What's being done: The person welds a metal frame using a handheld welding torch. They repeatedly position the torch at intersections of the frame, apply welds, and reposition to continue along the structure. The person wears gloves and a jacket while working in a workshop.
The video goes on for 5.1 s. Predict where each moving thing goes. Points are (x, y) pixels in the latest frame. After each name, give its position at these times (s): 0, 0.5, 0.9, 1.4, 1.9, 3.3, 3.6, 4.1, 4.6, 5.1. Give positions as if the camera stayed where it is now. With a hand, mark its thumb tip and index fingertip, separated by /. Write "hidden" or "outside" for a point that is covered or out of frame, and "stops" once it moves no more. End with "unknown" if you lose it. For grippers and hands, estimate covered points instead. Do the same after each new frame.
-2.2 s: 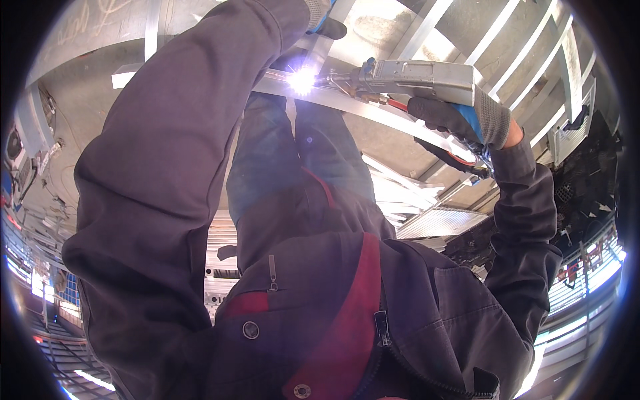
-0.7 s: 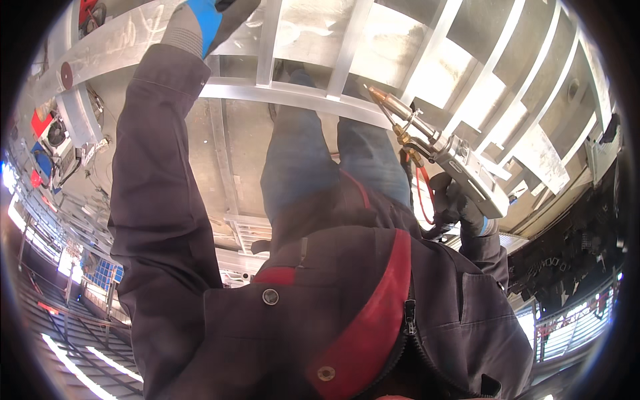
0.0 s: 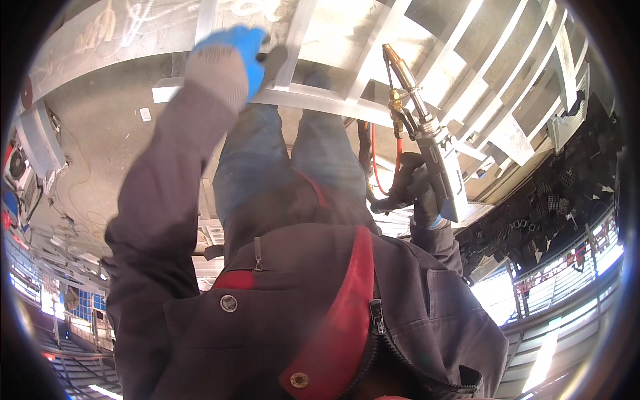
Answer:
silver handheld welding torch: (432, 145) (420, 145) (427, 137) (427, 125) (424, 120) (404, 139) (401, 142) (407, 145) (422, 140) (430, 137)
left hand: (265, 53)/(263, 35) (290, 104)/(292, 95) (291, 94)/(302, 85) (290, 96)/(303, 82) (294, 97)/(306, 85) (303, 70)/(299, 49) outside outside (321, 19)/outside (306, 25)/outside
right hand: (418, 176)/(404, 176) (390, 167)/(386, 168) (403, 160)/(396, 155) (406, 163)/(395, 152) (410, 149)/(397, 146) (385, 162)/(382, 141) (385, 170)/(381, 150) (385, 175)/(382, 153) (394, 163)/(390, 143) (398, 166)/(395, 140)

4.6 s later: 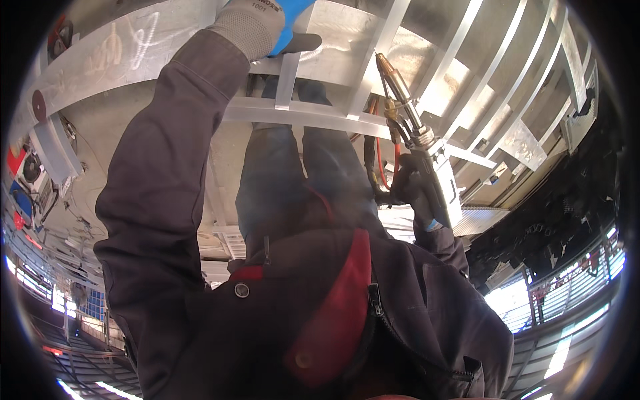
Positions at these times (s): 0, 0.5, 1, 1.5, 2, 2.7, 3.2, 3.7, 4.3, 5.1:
silver handheld welding torch: (425, 152) (432, 149) (487, 129) (408, 87) (390, 82) (412, 95) (401, 157) (401, 147) stops
left hand: (318, 37)/outside (305, 43)/outside (300, 53)/outside (298, 53)/outside (298, 51)/outside (309, 22)/outside (323, 7)/outside stops
right hand: (396, 177)/(394, 156) (398, 180)/(398, 153) (494, 160)/(472, 157) (430, 124)/(424, 123) (407, 116)/(404, 110) (433, 136)/(420, 119) (409, 181)/(404, 164) (406, 178)/(400, 156) (403, 177)/(401, 155) (407, 175)/(405, 154)

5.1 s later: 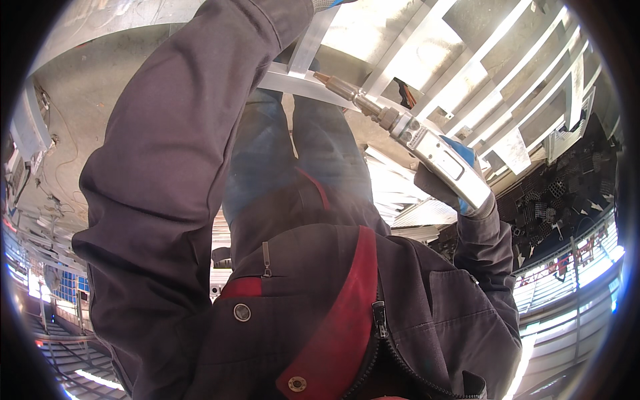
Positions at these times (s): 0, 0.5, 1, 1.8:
silver handheld welding torch: (418, 139) (415, 139) (415, 139) (458, 114)
right hand: (422, 168)/(422, 146) (421, 172)/(418, 147) (425, 164)/(418, 146) (469, 155)/(459, 144)

